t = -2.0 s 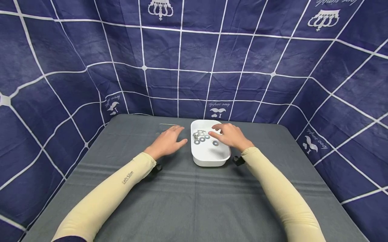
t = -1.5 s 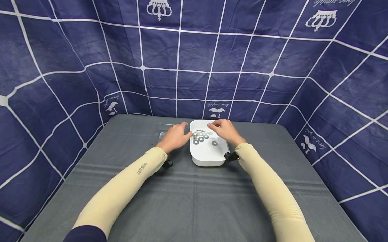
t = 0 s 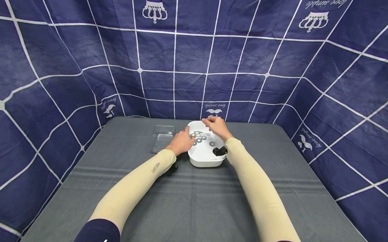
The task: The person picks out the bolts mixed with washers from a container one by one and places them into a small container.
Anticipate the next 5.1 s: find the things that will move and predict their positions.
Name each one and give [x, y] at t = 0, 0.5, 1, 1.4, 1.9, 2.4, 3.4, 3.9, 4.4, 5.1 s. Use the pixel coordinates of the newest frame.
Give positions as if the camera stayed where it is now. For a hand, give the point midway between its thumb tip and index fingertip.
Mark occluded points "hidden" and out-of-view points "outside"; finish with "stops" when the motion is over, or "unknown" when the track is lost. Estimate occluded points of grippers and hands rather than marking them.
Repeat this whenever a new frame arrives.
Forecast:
right hand: [201, 121] [198, 124] [199, 128] [199, 130] [199, 133] [199, 134] stops

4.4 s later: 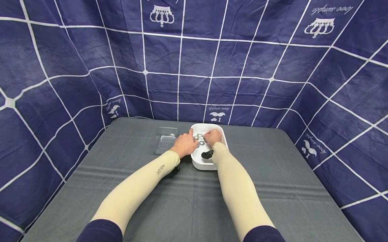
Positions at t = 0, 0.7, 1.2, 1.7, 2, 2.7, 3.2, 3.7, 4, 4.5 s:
short silver bolt: [203, 136] [204, 135] [204, 131] [203, 125] [200, 123] [189, 119] [182, 120] [175, 120] [171, 122] [169, 124]
left hand: [191, 136] [191, 136] [191, 137] [191, 135] [187, 131] [170, 128] [161, 129] [156, 132] stops
right hand: [203, 138] [205, 137] [204, 132] [202, 127] [200, 124] [189, 120] [181, 120] [173, 121] [170, 123] [169, 125]

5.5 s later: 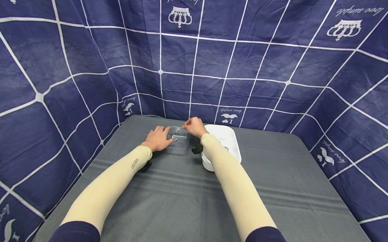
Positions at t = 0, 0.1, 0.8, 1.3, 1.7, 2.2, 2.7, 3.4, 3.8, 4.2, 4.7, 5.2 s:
left hand: [169, 133] [169, 133] [168, 133] [171, 131] [177, 129] [186, 129] [192, 130] [202, 131] [206, 134] stops
right hand: [180, 127] [181, 127] [190, 127] [196, 126] [201, 127] [206, 128] [210, 129] [214, 131] [215, 132] [215, 132] [214, 133] [213, 135]

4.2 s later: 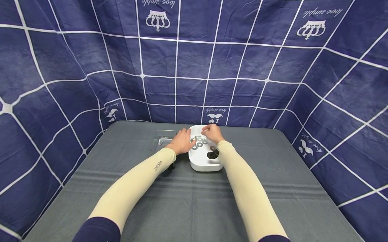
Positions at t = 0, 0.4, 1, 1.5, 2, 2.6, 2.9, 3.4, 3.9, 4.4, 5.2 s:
long silver bolt: hidden hidden hidden hidden hidden [198, 137] [199, 137] [199, 136] [199, 134] [197, 129] [188, 124]
left hand: [190, 136] [189, 136] [189, 136] [189, 136] [189, 136] [189, 136] [189, 136] [189, 136] [189, 137] [188, 135] [176, 131]
right hand: [200, 132] [200, 133] [199, 136] [198, 137] [198, 138] [199, 139] [200, 139] [201, 138] [201, 135] [199, 130] [190, 125]

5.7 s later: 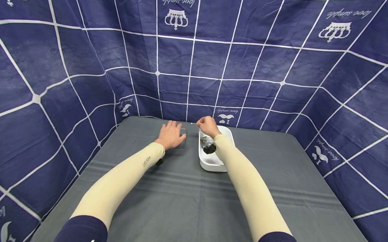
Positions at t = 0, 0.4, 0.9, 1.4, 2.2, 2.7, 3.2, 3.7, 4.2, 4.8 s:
long silver bolt: [193, 124] [189, 125] [183, 125] [179, 126] [177, 127] [179, 141] stops
left hand: [180, 130] [174, 130] [168, 130] [166, 132] unknown
right hand: [195, 125] [191, 126] [185, 126] [180, 127] [178, 128] [176, 130] [178, 129] [183, 127] [190, 127] [198, 128]

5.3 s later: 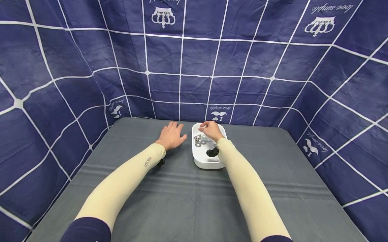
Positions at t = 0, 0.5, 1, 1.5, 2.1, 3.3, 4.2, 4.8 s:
left hand: [182, 130] [188, 131] [192, 133] stops
right hand: [197, 129] [202, 130] [203, 132] [203, 133] [202, 135] [200, 137] stops

